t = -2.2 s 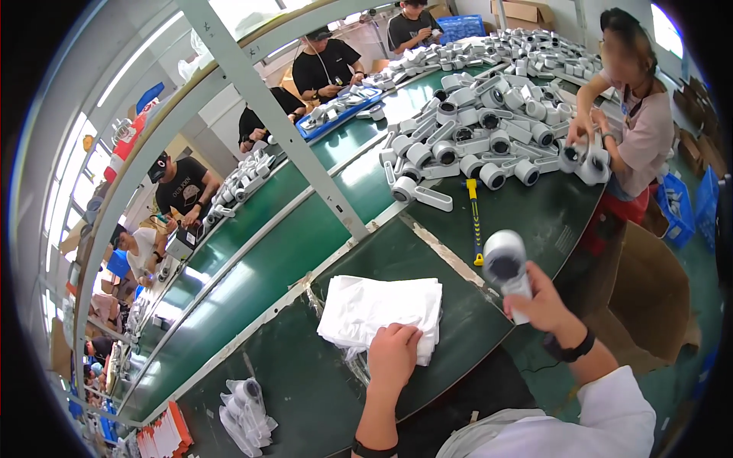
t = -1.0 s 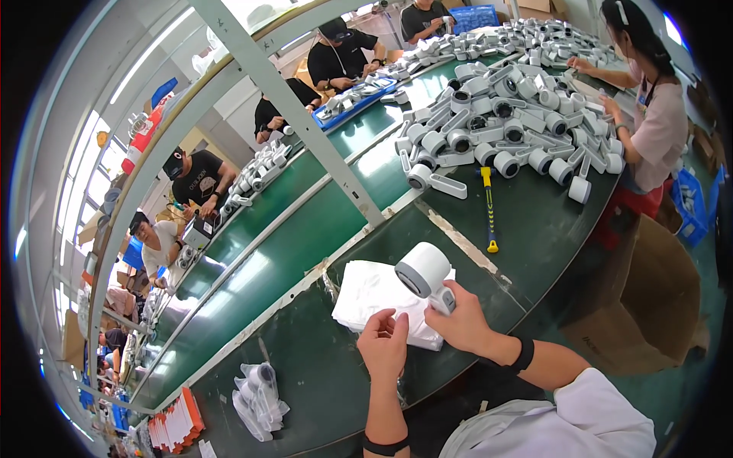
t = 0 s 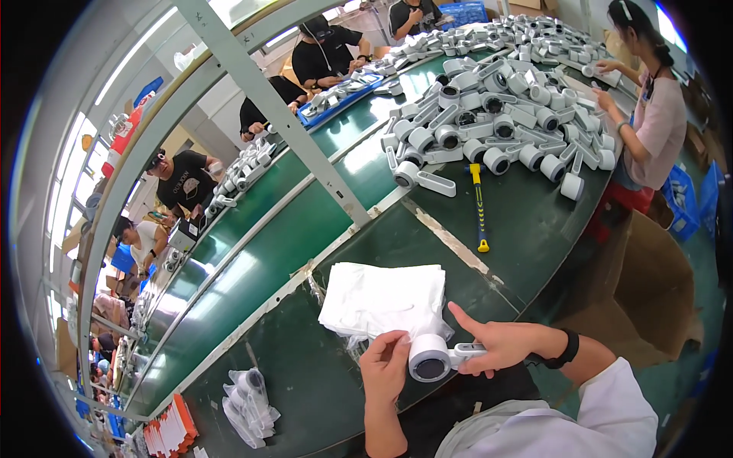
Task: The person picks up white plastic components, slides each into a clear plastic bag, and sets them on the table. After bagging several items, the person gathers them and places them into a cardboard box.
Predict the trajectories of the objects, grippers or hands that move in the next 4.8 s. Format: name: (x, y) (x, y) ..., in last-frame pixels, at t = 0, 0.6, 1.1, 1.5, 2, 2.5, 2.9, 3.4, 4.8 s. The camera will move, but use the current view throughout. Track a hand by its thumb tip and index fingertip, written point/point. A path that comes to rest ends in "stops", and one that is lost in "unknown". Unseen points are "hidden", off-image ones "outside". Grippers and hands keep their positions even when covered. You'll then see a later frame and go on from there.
white handheld fan: (438, 357) (420, 342) (427, 309) (366, 353) (248, 417) (238, 430) (231, 420) stops
white handheld fan: (573, 182) (573, 182) (573, 182) (573, 182) (573, 182) (573, 182) (573, 182) (573, 182) (518, 286)
clear plastic bag: (410, 327) (408, 333) (432, 317) (378, 354) (255, 418) (238, 432) (231, 422) stops
left hand: (405, 338)/(404, 332) (431, 356)/(437, 348) (441, 371)/(434, 356) (381, 355)/(384, 336) (272, 426)/(259, 420) (251, 439)/(246, 442) (256, 420)/(234, 424) (327, 405)/(321, 398) (426, 323)/(420, 319)
right hand: (464, 371)/(459, 305) (444, 355)/(436, 314) (438, 319)/(438, 289) (417, 343)/(408, 338) (422, 386)/(423, 383) (424, 384)/(426, 383) (426, 384)/(431, 384) (486, 317)/(486, 313) (509, 316)/(515, 292)

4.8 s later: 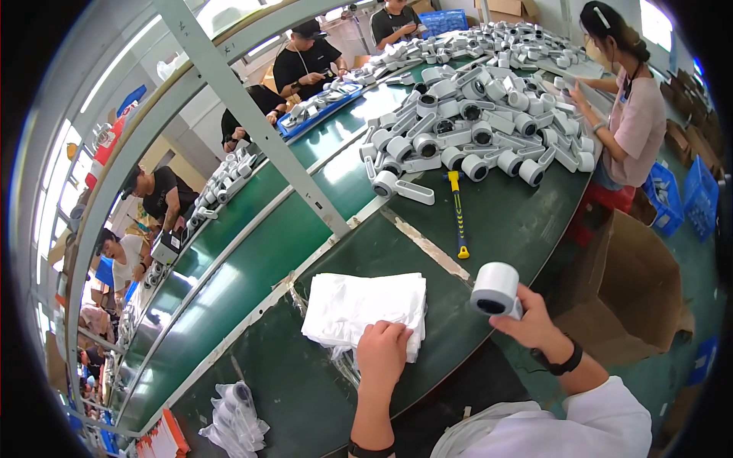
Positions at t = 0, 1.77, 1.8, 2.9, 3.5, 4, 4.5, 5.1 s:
white handheld fan: (498, 292) (413, 345) (413, 345) (419, 341) (417, 340) (407, 338) (401, 333) (363, 363)
clear plastic bag: hidden (387, 332) (387, 332) (393, 330) (397, 332) (398, 332) (404, 335) (368, 355)
left hand: (408, 332)/(403, 328) (383, 352)/(381, 348) (384, 353)/(382, 349) (386, 334)/(371, 327) (384, 348)/(385, 341) (393, 348)/(390, 338) (427, 377)/(430, 367) (355, 364)/(371, 343)
right hand: (491, 321)/(496, 298) (435, 357)/(420, 315) (435, 358)/(419, 314) (438, 349)/(427, 322) (432, 350)/(427, 319) (426, 354)/(425, 315) (421, 338)/(415, 312) (410, 344)/(407, 338)

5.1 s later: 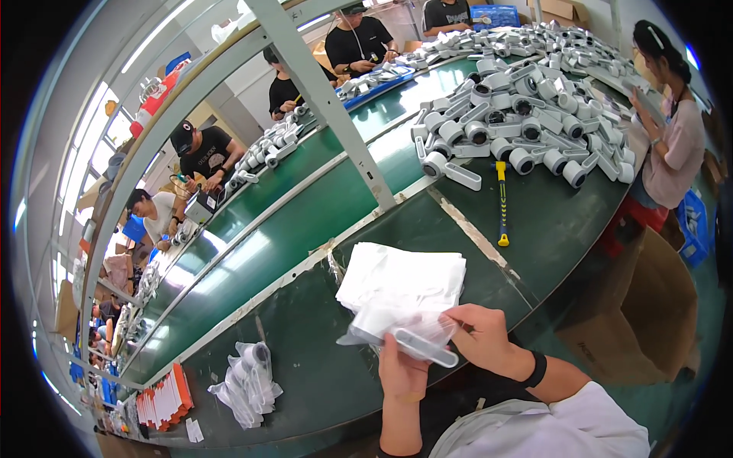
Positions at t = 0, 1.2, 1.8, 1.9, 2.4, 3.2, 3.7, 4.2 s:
white handheld fan: (395, 334) (408, 316) (413, 337) (415, 336) (381, 315) (364, 320) (360, 330) (387, 308)
clear plastic bag: (400, 327) (401, 316) (404, 312) (408, 313) (385, 329) (378, 330) (372, 340) (394, 325)
left hand: (385, 335)/(403, 318) (416, 340)/(383, 326) (430, 349)/(393, 331) (436, 348)/(396, 330) (397, 343)/(368, 333) (369, 343)/(370, 333) (368, 347)/(368, 334) (409, 379)/(406, 377)
right hand: (444, 322)/(442, 315) (429, 342)/(421, 317) (430, 317)/(429, 307) (430, 320)/(427, 312) (438, 376)/(441, 370) (427, 349)/(424, 340) (418, 365)/(418, 326) (428, 336)/(419, 319)

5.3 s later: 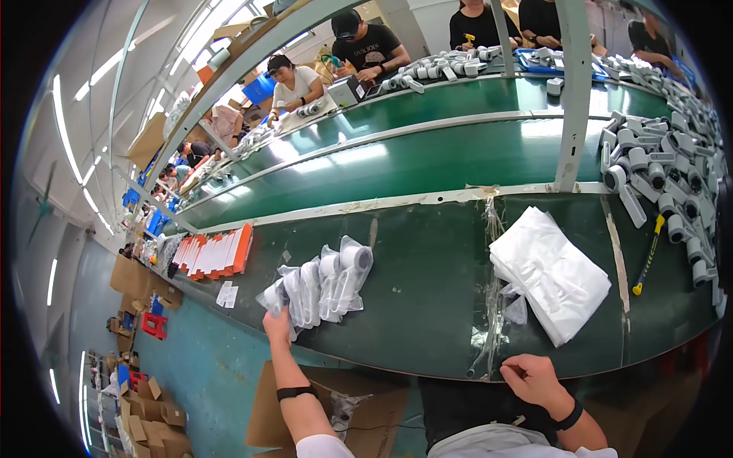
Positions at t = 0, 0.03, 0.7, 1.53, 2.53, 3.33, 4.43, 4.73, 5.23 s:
white handheld fan: (701, 271) (701, 271) (701, 271) (695, 283) (595, 286) (595, 307) (565, 344) (559, 352) (560, 338)
clear plastic bag: hidden hidden hidden hidden (557, 302) (555, 301) (552, 314) (559, 320) (557, 327)
left hand: (281, 308)/(274, 307) (281, 306)/(276, 307) (369, 326)/(369, 318) (500, 337)/(503, 322) (559, 306)/(558, 300) (553, 296)/(553, 294) (542, 323)/(543, 317) (557, 331)/(558, 317) (549, 360)/(560, 340)
right hand: (502, 371)/(505, 367) (501, 371)/(504, 367) (528, 377)/(529, 370) (703, 291)/(706, 279) (573, 315)/(580, 302) (573, 329)/(585, 316) (569, 369)/(575, 326) (561, 375)/(578, 328) (564, 361)/(577, 327)

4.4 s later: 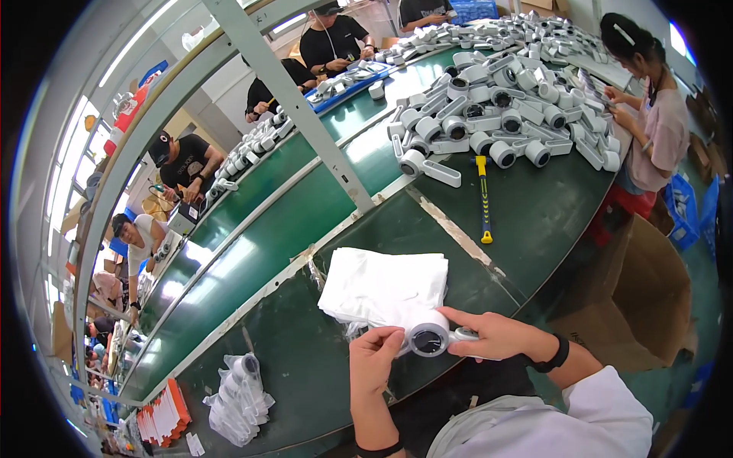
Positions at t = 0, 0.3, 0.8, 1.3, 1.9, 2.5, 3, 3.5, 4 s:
white handheld fan: (436, 334) (437, 344) (428, 333) (435, 311) (335, 372) (252, 381) (254, 369) stops
clear plastic bag: (407, 319) (411, 323) (415, 328) (441, 317) (364, 366) (260, 380) (262, 368) (264, 360) (267, 356)
bunch of bagged white fans: (249, 388) (249, 388) (249, 388) (249, 388) (249, 388) (249, 388) (246, 373) (247, 366) (250, 367)
left hand: (401, 333)/(401, 327) (415, 333)/(410, 321) (427, 357)/(420, 339) (473, 381)/(474, 373) (355, 369)/(363, 352) (272, 400)/(261, 401) (272, 389)/(248, 381) (274, 381)/(263, 379) (277, 381)/(268, 381)
right hand: (452, 353)/(438, 313) (451, 360)/(441, 313) (444, 348)/(442, 312) (438, 328)/(451, 286) (422, 354)/(420, 349) (417, 377)/(422, 376) (418, 376)/(422, 376) (419, 375)/(423, 375) (422, 370)/(424, 371)

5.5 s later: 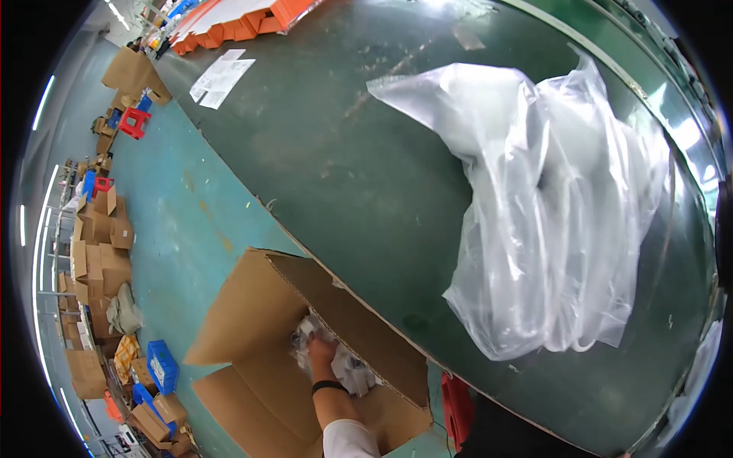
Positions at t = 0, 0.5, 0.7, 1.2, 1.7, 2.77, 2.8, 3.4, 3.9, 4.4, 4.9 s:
bunch of bagged white fans: (315, 339) (361, 396) hidden hidden hidden hidden hidden hidden hidden hidden hidden
bunch of bagged white fans: (544, 206) (544, 206) (544, 206) (500, 142) (515, 139) (463, 161) (464, 162) (205, 360) (316, 333) hidden hidden
left hand: (329, 338)/(318, 331) (295, 344)/(269, 324) (522, 297)/(481, 227) (519, 222)/(442, 188) (532, 216)/(494, 159) (471, 237)/(436, 206) (471, 234)/(435, 204) (269, 393)/(238, 381) (337, 336)/(324, 335) (306, 315)/(300, 318) (431, 425)/(404, 389)
right hand: outside/(607, 456) outside outside outside outside/(589, 457) (583, 457)/(591, 454) (583, 457)/(592, 454) (591, 451)/(593, 454) (595, 457)/(600, 456) outside outside

